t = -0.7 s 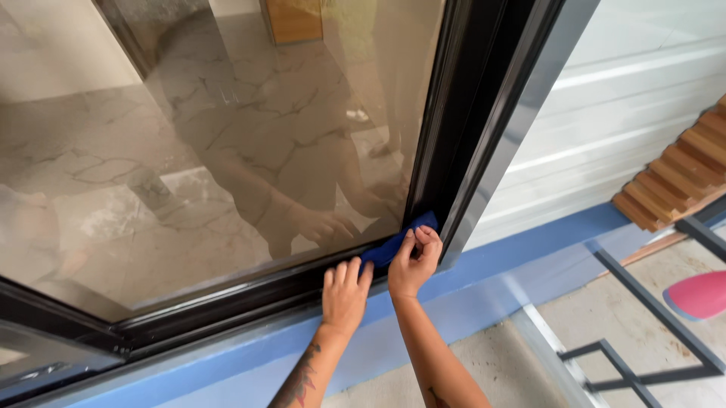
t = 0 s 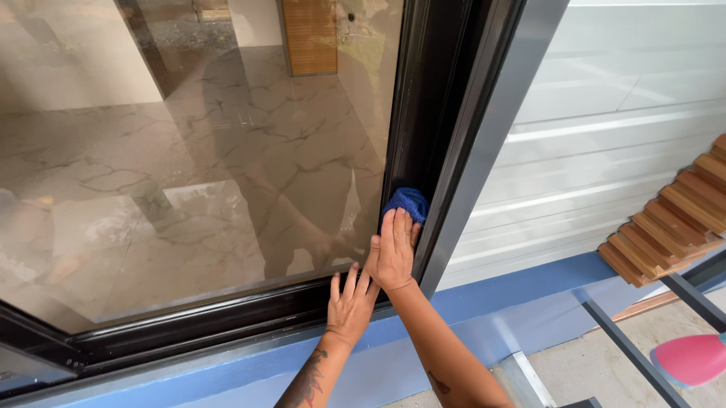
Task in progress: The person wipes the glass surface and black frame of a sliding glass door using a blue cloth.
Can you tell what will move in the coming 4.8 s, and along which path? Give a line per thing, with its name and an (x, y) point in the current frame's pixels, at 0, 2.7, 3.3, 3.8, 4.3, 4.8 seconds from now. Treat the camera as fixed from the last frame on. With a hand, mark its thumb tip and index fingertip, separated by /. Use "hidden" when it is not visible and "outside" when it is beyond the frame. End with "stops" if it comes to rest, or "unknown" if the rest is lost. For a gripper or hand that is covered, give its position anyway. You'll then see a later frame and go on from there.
blue microfiber cloth: (402, 218) outside outside outside (452, 11) (413, 191)
left hand: (367, 285)/(380, 271) outside outside (463, 39)/outside (418, 207)/(430, 175) (400, 303)/(408, 271)

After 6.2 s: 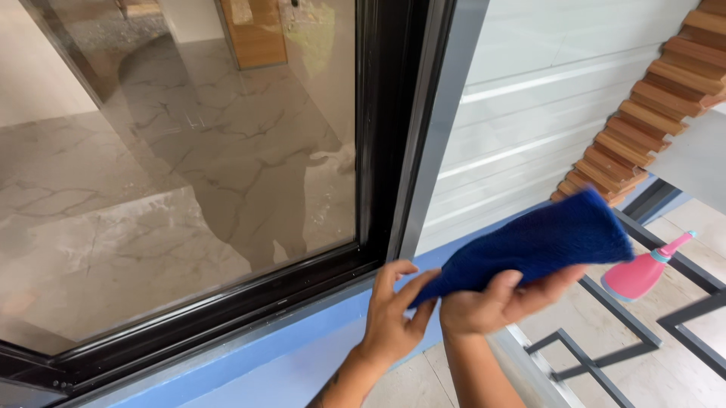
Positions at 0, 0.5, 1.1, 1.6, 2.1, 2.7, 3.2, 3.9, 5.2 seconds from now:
blue microfiber cloth: (531, 247) (407, 232) (407, 220) (421, 162) (436, 88) outside outside outside outside
left hand: (427, 294)/(434, 271) (402, 292)/(389, 301) (402, 289)/(409, 262) (418, 256)/(431, 218) (444, 210)/(448, 171) (452, 154)/(462, 109) (483, 49)/(491, 10) outside outside
right hand: (505, 264)/(567, 252) (389, 242)/(397, 218) (387, 232)/(397, 209) (395, 176)/(415, 142) (384, 107)/(435, 35) (391, 1)/outside outside unknown

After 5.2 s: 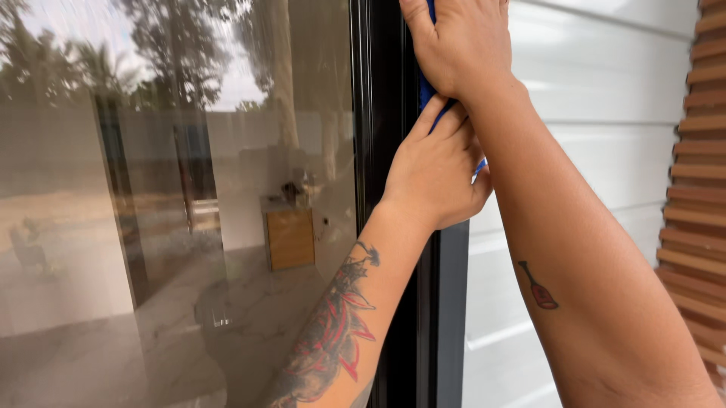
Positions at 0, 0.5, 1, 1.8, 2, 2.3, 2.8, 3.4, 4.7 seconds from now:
blue microfiber cloth: (437, 82) (415, 198) (429, 270) (444, 400) outside outside outside outside outside
left hand: (493, 162)/(491, 123) (467, 262)/(472, 224) (473, 381)/(483, 341) outside outside outside outside outside outside

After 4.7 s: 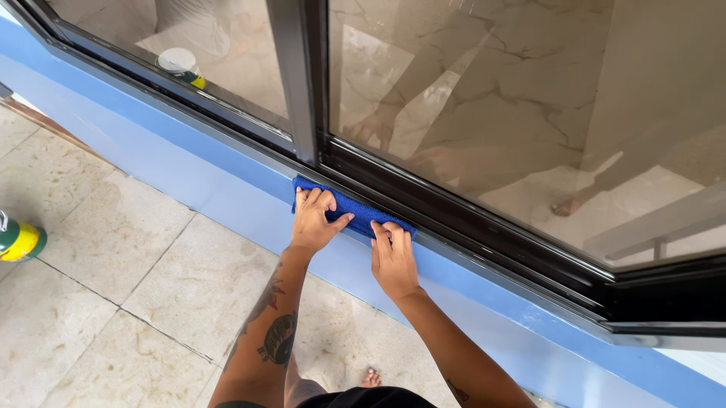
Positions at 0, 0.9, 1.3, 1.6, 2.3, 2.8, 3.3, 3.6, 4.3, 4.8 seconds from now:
blue microfiber cloth: (353, 212) (259, 164) (204, 194) (203, 221) (200, 282) (166, 279) (233, 219) (214, 198) (235, 196) (259, 127)
left hand: (351, 218)/(330, 211) (267, 174)/(247, 166) (233, 249)/(192, 197) unknown
right hand: (377, 239)/(372, 224) (283, 176)/(277, 170) (231, 220)/(223, 214) unknown

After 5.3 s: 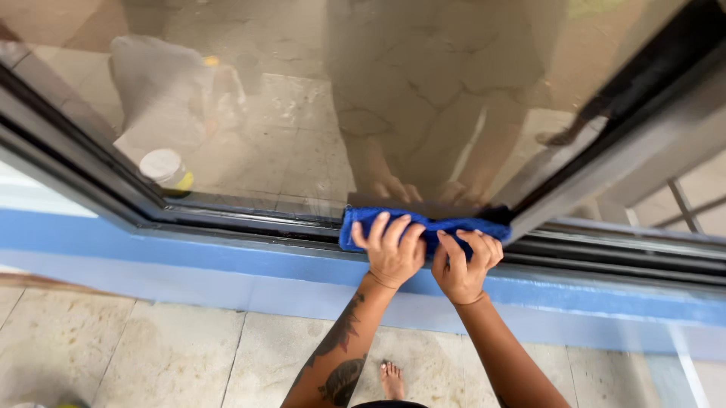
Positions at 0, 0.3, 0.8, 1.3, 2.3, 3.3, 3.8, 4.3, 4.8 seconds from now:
blue microfiber cloth: (424, 232) (423, 229) (404, 226) (320, 210) (240, 205) (218, 182) (216, 177) (264, 184) (360, 195)
left hand: (418, 232)/(420, 224) (417, 231)/(433, 218) (410, 228)/(409, 211) (322, 217)/(323, 200) (241, 208)/(229, 194) (223, 189)/(193, 158) (221, 184)/(192, 149) (261, 192)/(244, 160) (350, 204)/(348, 174)
right hand: (444, 236)/(438, 232) (430, 246)/(429, 232) (412, 235)/(409, 214) (336, 225)/(318, 207) (248, 214)/(239, 204) (229, 197)/(211, 174) (233, 188)/(214, 169) (285, 200)/(273, 177) (375, 211)/(373, 187)

